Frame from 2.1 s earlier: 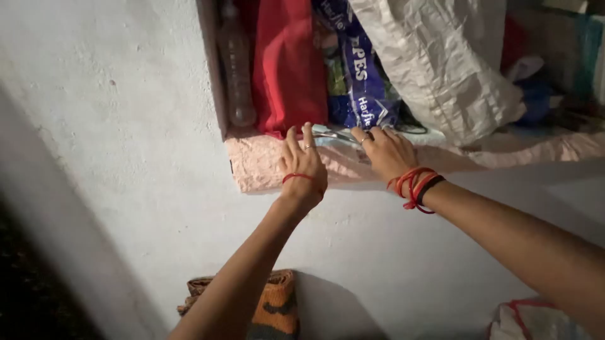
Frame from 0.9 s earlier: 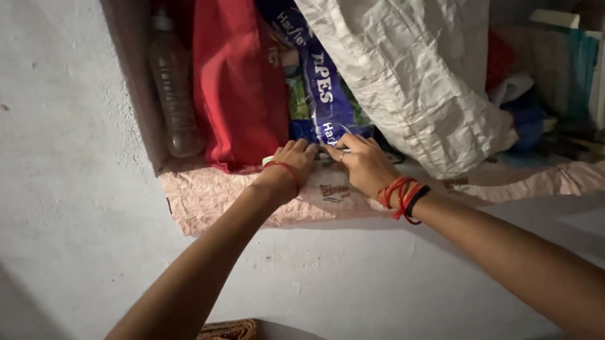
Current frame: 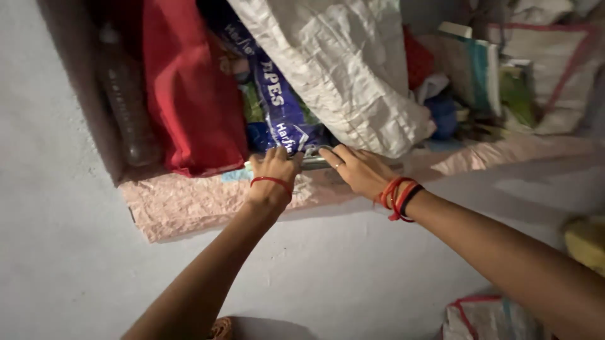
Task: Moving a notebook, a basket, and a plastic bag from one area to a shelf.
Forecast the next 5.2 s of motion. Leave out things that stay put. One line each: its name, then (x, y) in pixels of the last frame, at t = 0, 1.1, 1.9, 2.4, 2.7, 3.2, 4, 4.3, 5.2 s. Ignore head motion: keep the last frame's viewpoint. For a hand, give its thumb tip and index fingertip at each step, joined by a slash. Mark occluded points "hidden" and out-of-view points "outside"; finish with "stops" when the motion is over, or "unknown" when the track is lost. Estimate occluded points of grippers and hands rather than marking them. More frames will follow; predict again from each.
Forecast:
bundle of pens and thin tools: (312, 162) (453, 154) (432, 151) (438, 144) (435, 140) (444, 143) (453, 132) (452, 127) (448, 114)
left hand: (291, 171)/(298, 158) (422, 157)/(417, 151) (410, 158)/(406, 157) (413, 156)/(418, 142) (403, 146)/(404, 147) (418, 147)/(418, 143) (438, 150)/(464, 129) (441, 149)/(455, 133) (441, 145)/(453, 131)
right hand: (347, 166)/(323, 147) (486, 159)/(487, 151) (458, 151)/(453, 143) (457, 150)/(453, 142) (471, 150)/(462, 137) (463, 152)/(454, 136) (477, 125)/(476, 122) (480, 128)/(469, 118) (465, 119)/(462, 114)

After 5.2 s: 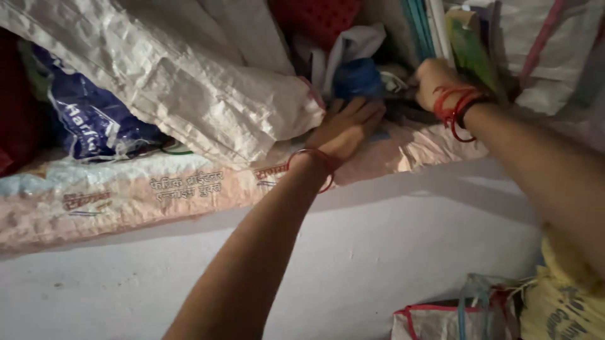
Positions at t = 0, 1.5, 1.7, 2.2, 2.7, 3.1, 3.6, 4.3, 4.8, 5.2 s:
left hand: (364, 130)/(382, 110) (208, 190)/(234, 139) (144, 232)/(157, 181) outside unknown
right hand: (420, 91)/(419, 84) (244, 176)/(227, 129) (154, 237)/(141, 173) outside unknown

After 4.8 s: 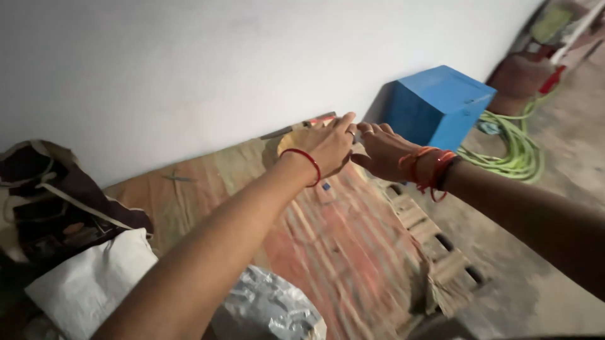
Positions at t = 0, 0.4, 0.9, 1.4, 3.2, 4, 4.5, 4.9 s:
stack of notebooks with red and yellow cover: (321, 121) (321, 121) (321, 121) (321, 121) (334, 147) (332, 145) (339, 187) (329, 211)
round wicker basket: (293, 144) (293, 144) (293, 144) (301, 150) (277, 161) stops
left hand: (341, 150)/(346, 133) (342, 116)/(344, 104) (335, 144)/(337, 130) (327, 157)/(325, 145) (299, 193)/(312, 178) (314, 184)/(314, 173) (340, 194)/(336, 167) (328, 210)/(323, 213)
right hand: (352, 159)/(358, 130) (348, 127)/(349, 106) (341, 150)/(340, 133) (348, 172)/(353, 160) (345, 159)/(338, 164) (350, 158)/(344, 162) (358, 181)/(356, 184) (330, 199)/(328, 201)

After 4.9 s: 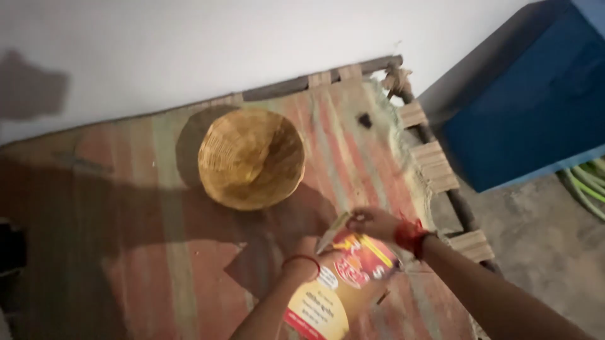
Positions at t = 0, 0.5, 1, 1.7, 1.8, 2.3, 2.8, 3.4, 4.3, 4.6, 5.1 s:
stack of notebooks with red and yellow cover: (340, 281) (304, 282) (302, 282) (312, 295) (317, 302) outside outside outside hidden hidden hidden
thin stick with blue tip: (377, 271) (377, 271) (382, 264) (382, 279) (383, 284) (369, 333) outside outside hidden hidden hidden
small blue square piece: hidden hidden hidden (382, 280) (384, 281) (372, 298) outside outside hidden hidden hidden
left hand: (342, 259)/(332, 253) (304, 255)/(300, 255) (291, 267)/(283, 259) (301, 293)/(289, 270) (302, 298)/(290, 276) (316, 319)/(312, 295) outside outside outside outside unknown
right hand: (351, 229)/(347, 226) (364, 251)/(350, 228) (365, 270)/(365, 257) (378, 290)/(387, 271) (378, 286)/(383, 277) (364, 296)/(361, 291) outside outside outside unknown

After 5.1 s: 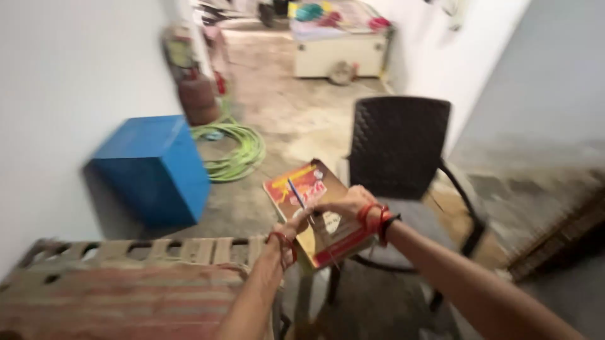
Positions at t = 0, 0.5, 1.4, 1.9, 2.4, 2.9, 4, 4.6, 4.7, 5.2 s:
stack of notebooks with red and yellow cover: (318, 213) (418, 244) outside hidden hidden hidden hidden hidden hidden hidden
thin stick with blue tip: (311, 219) (406, 251) outside hidden hidden hidden hidden hidden hidden hidden
left hand: (311, 208)/(315, 210) (412, 235)/(412, 235) outside unknown
right hand: (317, 207)/(341, 214) (424, 236)/(447, 245) outside unknown

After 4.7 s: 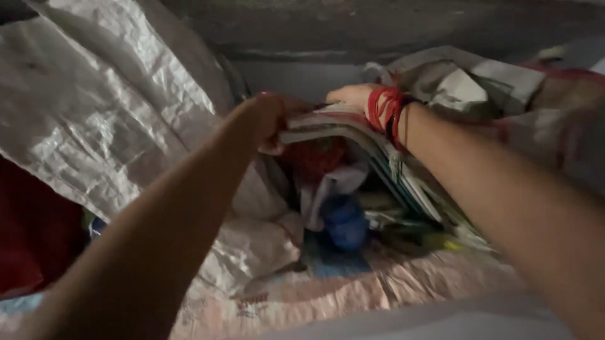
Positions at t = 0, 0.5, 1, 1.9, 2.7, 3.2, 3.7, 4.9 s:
stack of notebooks with red and yellow cover: (331, 125) (309, 114) (313, 125) (295, 104) hidden hidden hidden hidden
left hand: (291, 105)/(280, 118) (289, 101)/(290, 105) (305, 113)/(295, 121) (303, 149)/(290, 140) (289, 137)/(287, 106) (272, 160)/(264, 108) unknown
right hand: (325, 94)/(326, 109) (311, 118)/(318, 116) (304, 114)/(310, 105) (302, 113)/(308, 100) (324, 127)/(331, 143) (271, 164)/(263, 154) (156, 263)/(161, 247) unknown

